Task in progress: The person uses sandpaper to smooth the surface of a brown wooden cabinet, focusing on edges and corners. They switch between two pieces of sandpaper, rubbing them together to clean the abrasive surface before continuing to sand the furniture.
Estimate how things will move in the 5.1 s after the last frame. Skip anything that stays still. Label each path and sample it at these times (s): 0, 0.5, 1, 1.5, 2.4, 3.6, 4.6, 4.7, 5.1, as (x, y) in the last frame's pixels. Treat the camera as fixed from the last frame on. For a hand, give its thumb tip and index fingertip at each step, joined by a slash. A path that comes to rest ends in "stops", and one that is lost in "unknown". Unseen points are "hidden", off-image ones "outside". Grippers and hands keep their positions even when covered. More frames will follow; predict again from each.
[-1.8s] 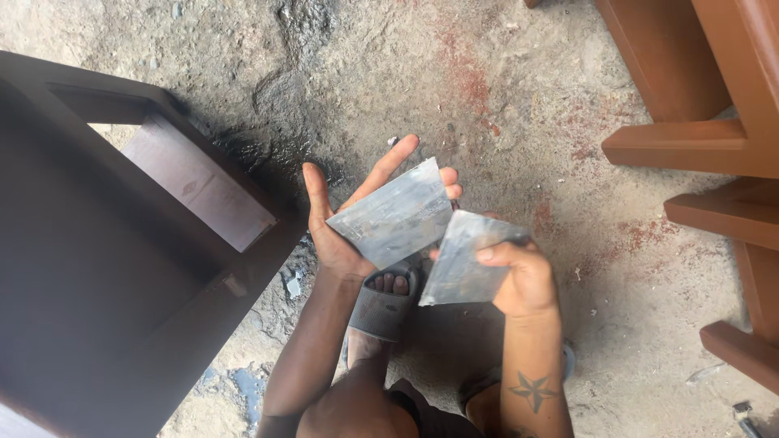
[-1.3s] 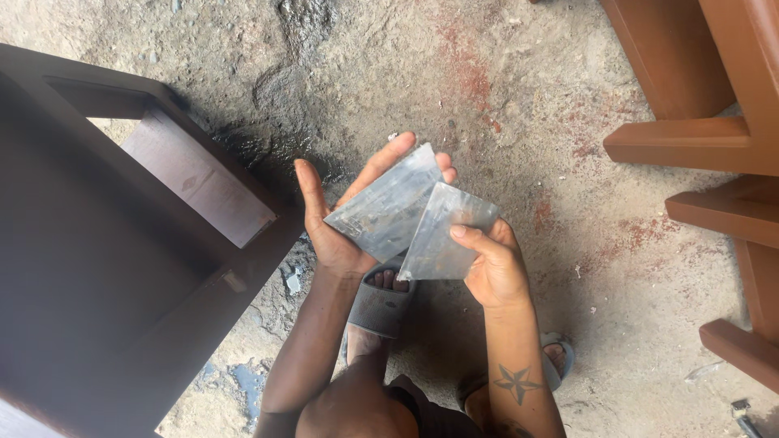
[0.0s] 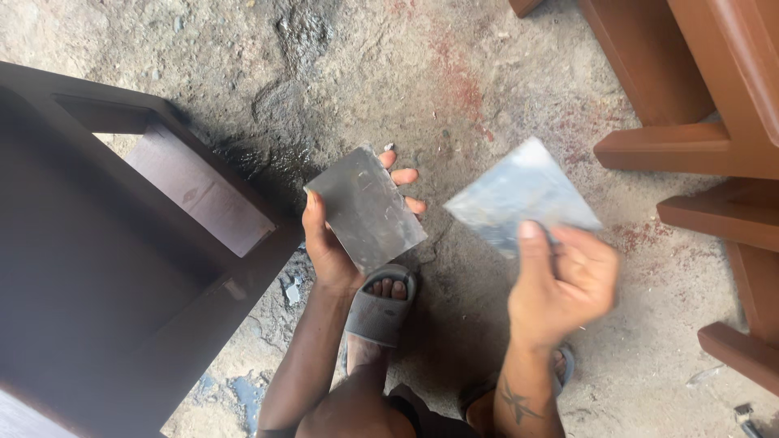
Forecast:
dark gray metal scraper plate: (366, 209) (399, 245) (430, 223) (415, 207) (411, 251) (466, 223) (448, 200) (442, 196) (434, 201)
light gray metal scraper plate: (523, 201) (458, 257) (493, 243) (572, 238) (466, 238) (509, 225) (448, 246) (443, 246) (419, 268)
left hand: (312, 199)/(387, 159) (414, 307)/(401, 183) (429, 300)/(388, 180) (435, 258)/(431, 180) (431, 332)/(408, 193) (283, 233)/(406, 220) (351, 170)/(459, 163) (347, 165)/(450, 161) (323, 187)/(456, 151)
right hand: (523, 229)/(559, 219) (485, 238)/(467, 215) (510, 231)/(509, 211) (575, 250)/(592, 222) (489, 234)/(470, 205) (525, 228)/(517, 203) (460, 252)/(459, 225) (453, 270)/(440, 240) (410, 276)/(404, 241)

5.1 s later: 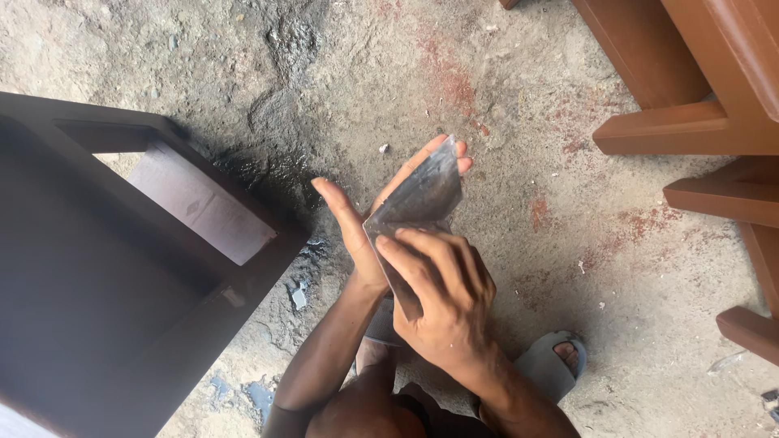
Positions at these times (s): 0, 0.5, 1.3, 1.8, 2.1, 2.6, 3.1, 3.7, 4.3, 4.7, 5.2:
dark gray metal scraper plate: (421, 195) (390, 209) (368, 213) (409, 209) (569, 203) hidden hidden hidden hidden hidden hidden
light gray metal scraper plate: (408, 262) (374, 296) (389, 231) (432, 197) (544, 268) hidden hidden hidden hidden hidden hidden
left hand: (309, 188)/(441, 144) (259, 217)/(410, 142) (265, 295)/(373, 154) (328, 290)/(410, 138) unknown
right hand: (401, 271)/(390, 236) (367, 292)/(355, 260) (388, 226)/(384, 191) (433, 211)/(434, 164) (545, 289)/(556, 180) unknown

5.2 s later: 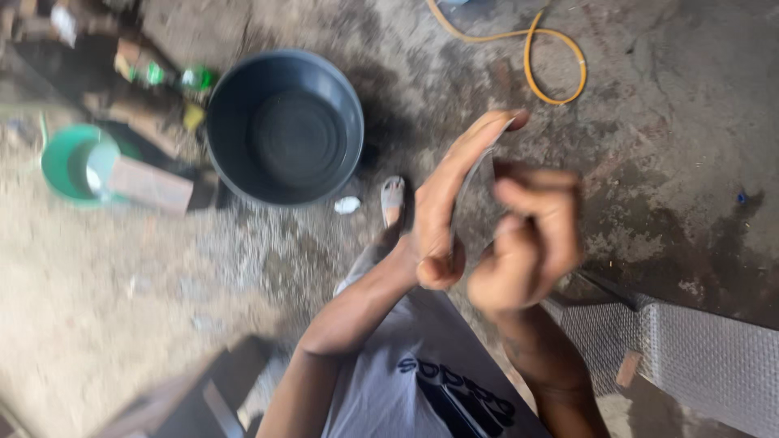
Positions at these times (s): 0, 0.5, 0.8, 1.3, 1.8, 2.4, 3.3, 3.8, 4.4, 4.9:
dark gray metal scraper plate: (469, 183) outside outside outside outside outside hidden hidden hidden hidden
light gray metal scraper plate: (484, 207) outside outside outside outside outside hidden hidden hidden hidden
left hand: (420, 284)/(493, 133) outside outside outside outside outside unknown
right hand: (500, 240)/(488, 216) outside outside outside outside outside unknown

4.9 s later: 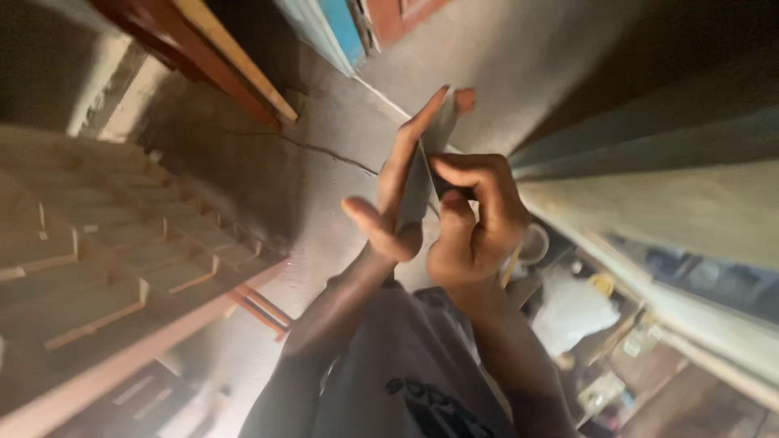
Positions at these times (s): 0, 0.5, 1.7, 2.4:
dark gray metal scraper plate: (426, 158) (452, 164) (429, 204) (446, 217)
light gray metal scraper plate: (443, 176) (471, 162) (456, 230) (466, 228)
left hand: (321, 201)/(427, 100) (420, 164)/(469, 137) (426, 172)/(439, 190) (447, 217)/(447, 214)
right hand: (449, 203)/(436, 184) (482, 169)/(476, 153) (476, 222)/(471, 222) (476, 227)/(483, 225)

